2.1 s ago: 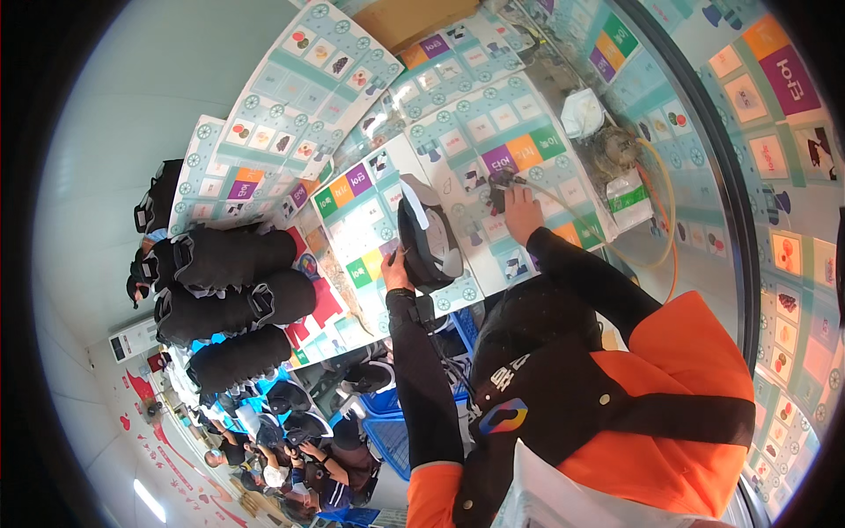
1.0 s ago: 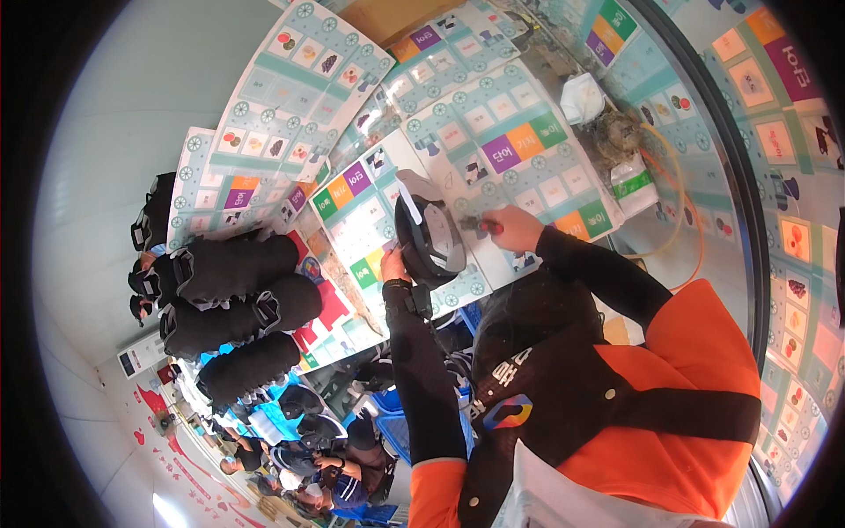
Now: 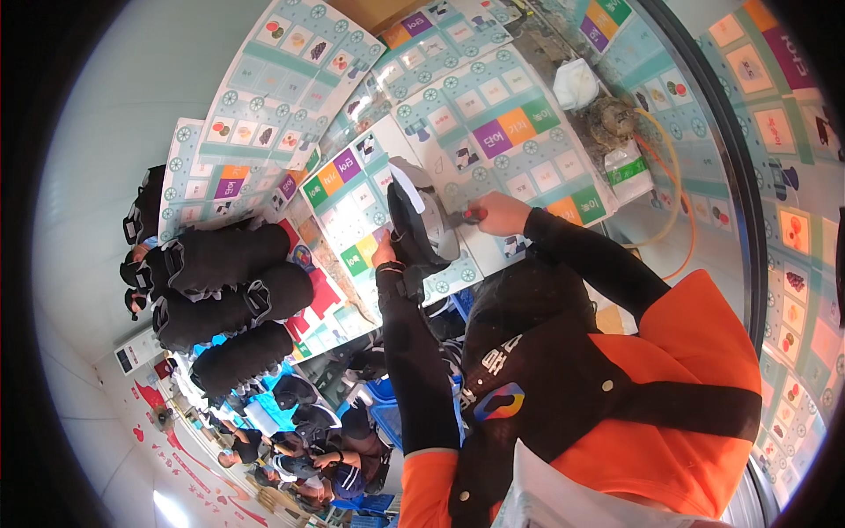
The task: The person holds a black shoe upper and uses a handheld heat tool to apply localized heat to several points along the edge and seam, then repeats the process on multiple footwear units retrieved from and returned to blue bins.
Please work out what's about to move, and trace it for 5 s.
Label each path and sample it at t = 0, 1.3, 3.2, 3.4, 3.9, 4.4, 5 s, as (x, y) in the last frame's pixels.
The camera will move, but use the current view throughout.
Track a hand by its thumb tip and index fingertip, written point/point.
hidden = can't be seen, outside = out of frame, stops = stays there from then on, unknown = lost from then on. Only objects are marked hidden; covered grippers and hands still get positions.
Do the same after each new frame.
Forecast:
handheld heat tool with hose: (466, 216) (469, 228) (478, 218) (469, 227) (469, 232) (466, 240) (469, 247)
black and gray shoe upper: (421, 219) (421, 236) (418, 251) (426, 256) (426, 257) (429, 269) (432, 269)
left hand: (383, 229)/(395, 232) (387, 252)/(384, 241) (372, 229)/(377, 230) (384, 231)/(386, 242) (384, 233)/(386, 244) (387, 251)/(390, 255) (388, 253)/(393, 256)
right hand: (481, 219)/(470, 213) (488, 235)/(478, 231) (498, 232)/(485, 222) (485, 233)/(477, 230) (481, 236)/(477, 232) (479, 246)/(476, 245) (482, 258)/(480, 253)

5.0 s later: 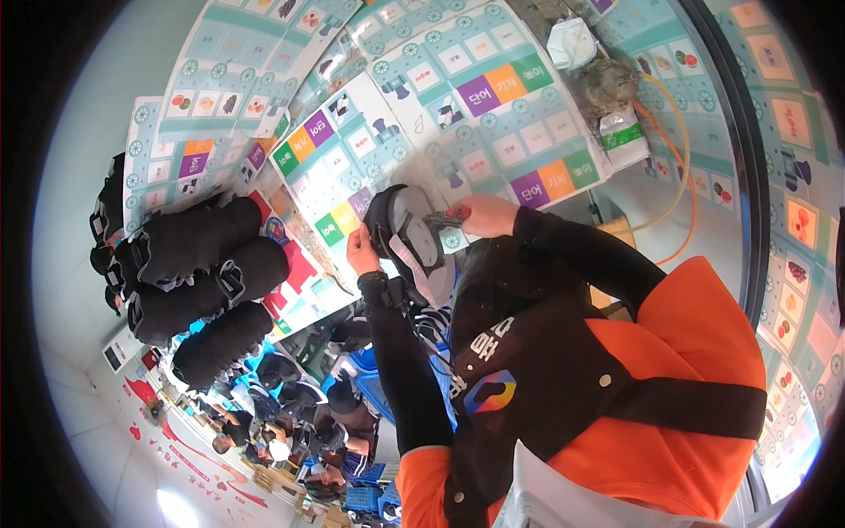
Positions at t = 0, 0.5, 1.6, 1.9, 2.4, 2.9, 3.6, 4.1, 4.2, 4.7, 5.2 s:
handheld heat tool with hose: (449, 215) (451, 213) (478, 163) (484, 162) (452, 187) (445, 188) (451, 177) (452, 173) (452, 171) (451, 194) (450, 207)
black and gray shoe upper: (409, 240) (408, 242) (383, 216) (364, 224) (383, 205) (379, 207) (356, 177) (366, 181) (368, 191) (379, 209) (370, 217)
left hand: (362, 226)/(367, 229) (361, 227)/(366, 231) (383, 225)/(380, 209) (339, 223)/(330, 217) (396, 168)/(390, 166) (398, 167)/(391, 166) (392, 168)/(385, 151) (396, 177)/(386, 169) (397, 189)/(387, 182) (408, 222)/(398, 225) (402, 219)/(391, 223)
right hand: (464, 227)/(461, 222) (465, 219)/(469, 222) (492, 178)/(485, 174) (498, 179)/(489, 178) (470, 194)/(462, 190) (467, 194)/(460, 190) (469, 182)/(459, 174) (468, 176)/(462, 173) (467, 177)/(463, 174) (472, 200)/(478, 197) (474, 212)/(479, 210)

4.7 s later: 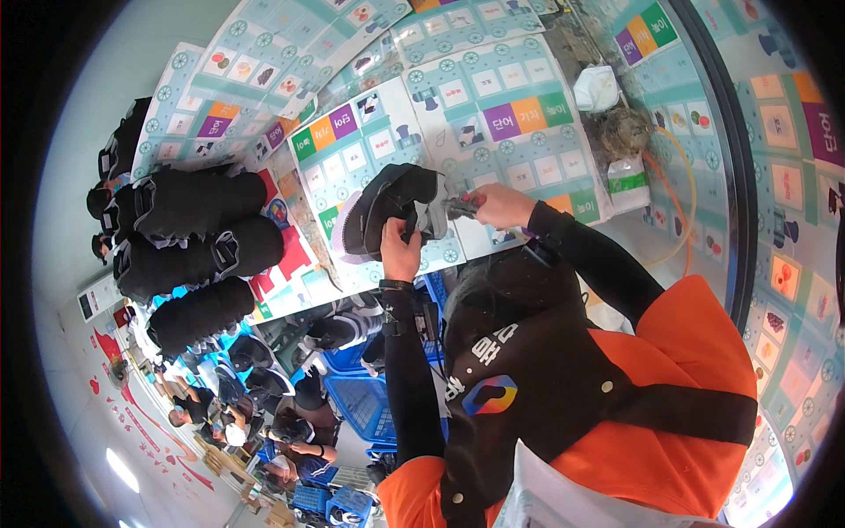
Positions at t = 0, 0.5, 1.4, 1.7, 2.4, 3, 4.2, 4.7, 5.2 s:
handheld heat tool with hose: (462, 207) (460, 219) (506, 169) (506, 169) (506, 169) (506, 154) (515, 187) (523, 187) (522, 183)
black and gray shoe upper: (389, 209) (380, 214) (361, 242) (353, 251) (355, 259) (375, 224) (371, 190) (365, 190) (379, 185)
left hand: (415, 227)/(405, 228) (411, 223)/(399, 224) (334, 291)/(329, 283) (328, 305)/(324, 295) (324, 308)/(322, 299) (337, 256)/(338, 249) (336, 220)/(332, 214) (324, 209)/(316, 203) (340, 193)/(335, 188)
right hand: (482, 217)/(487, 215) (482, 229)/(486, 227) (387, 211)/(396, 201) (367, 219)/(396, 209) (390, 237)/(393, 224) (519, 169)/(519, 149) (514, 199)/(505, 188) (519, 196)/(505, 187) (521, 191)/(506, 180)

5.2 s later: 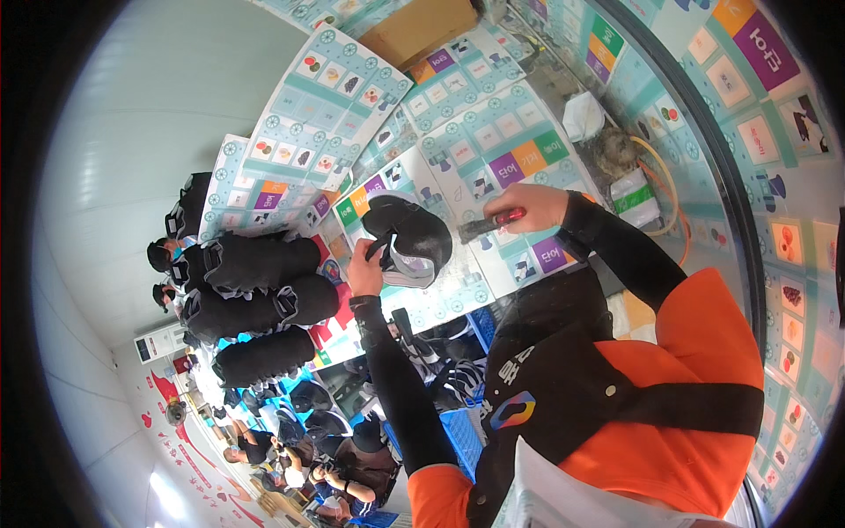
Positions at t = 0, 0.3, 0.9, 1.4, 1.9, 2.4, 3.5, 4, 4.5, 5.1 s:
handheld heat tool with hose: (491, 222) (500, 212) (504, 226) (526, 186) (493, 209) (497, 230) hidden (485, 234) stops
black and gray shoe upper: (408, 240) (414, 244) (420, 237) (412, 307) (182, 457) hidden hidden hidden hidden hidden
black and gray shoe upper: (306, 300) (306, 300) (306, 300) (306, 300) (306, 300) (301, 295) (262, 346) (322, 324) (284, 379) (367, 436)
black and gray shoe upper: hidden hidden hidden hidden hidden hidden (262, 371) (315, 353) (315, 331) (286, 322)
left hand: (377, 249)/(372, 246) (381, 253)/(376, 249) (378, 253)/(377, 250) (415, 336)/(409, 335) (196, 480)/(186, 487) (318, 302)/(304, 296) (271, 365)/(267, 367) (310, 363)/(304, 365) (291, 415)/(284, 413) (367, 452)/(364, 454)
right hand: (511, 228)/(499, 222) (520, 220)/(505, 213) (524, 233)/(508, 228) (538, 198)/(527, 179) (490, 209)/(480, 200) (511, 238)/(506, 230) (370, 296)/(369, 292) (348, 313)/(348, 308) (337, 308)/(330, 303) (297, 296)/(293, 297)

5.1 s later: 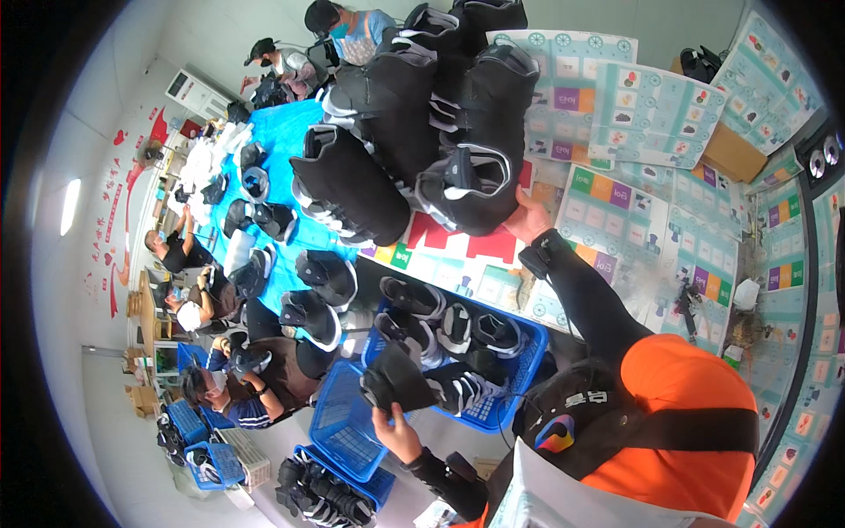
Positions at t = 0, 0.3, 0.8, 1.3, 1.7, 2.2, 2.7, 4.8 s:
black and gray shoe upper: (397, 380) (405, 379) (515, 311) (616, 308) (612, 310) (613, 309) (611, 309) (576, 288)
left hand: (396, 403)/(384, 401) (403, 403)/(393, 403) (485, 322)/(490, 306) (604, 297)/(601, 284) (600, 296)/(596, 289) (595, 287)/(592, 289) (595, 285)/(592, 287) (575, 275)/(574, 271)
right hand: (519, 186)/(502, 182) (498, 213)/(496, 209) (538, 311)/(518, 277) (639, 299)/(641, 285) (640, 295)/(639, 291) (637, 291)/(637, 289) (637, 286)/(640, 285) (677, 311)/(684, 300)

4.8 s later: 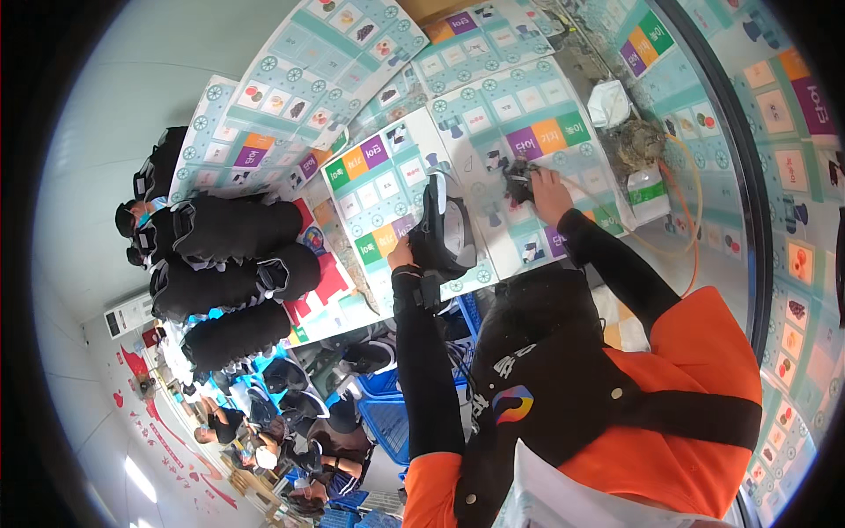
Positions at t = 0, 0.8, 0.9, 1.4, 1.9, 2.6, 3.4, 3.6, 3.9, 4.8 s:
handheld heat tool with hose: (520, 182) (490, 215) (507, 204) (497, 233) (493, 230) (490, 242) (501, 233) (502, 215) (502, 225) (490, 244)
black and gray shoe upper: (442, 230) (434, 234) (446, 226) (446, 227) (446, 226) (447, 227) (439, 230) (440, 212) (449, 230) (442, 242)
left hand: (410, 242)/(409, 236) (410, 238)/(410, 239) (412, 226)/(409, 228) (410, 229)/(407, 230) (410, 230)/(406, 231) (410, 230)/(409, 229) (399, 235)/(405, 231) (403, 228)/(410, 220) (411, 244)/(407, 236) (409, 263)/(405, 252)
right hand: (534, 193)/(533, 175) (505, 233)/(499, 220) (517, 219)/(511, 209) (511, 237)/(507, 231) (505, 237)/(501, 230) (509, 248)/(504, 246) (516, 248)/(510, 241) (518, 228)/(513, 221) (517, 236)/(512, 230) (507, 249)/(505, 246)

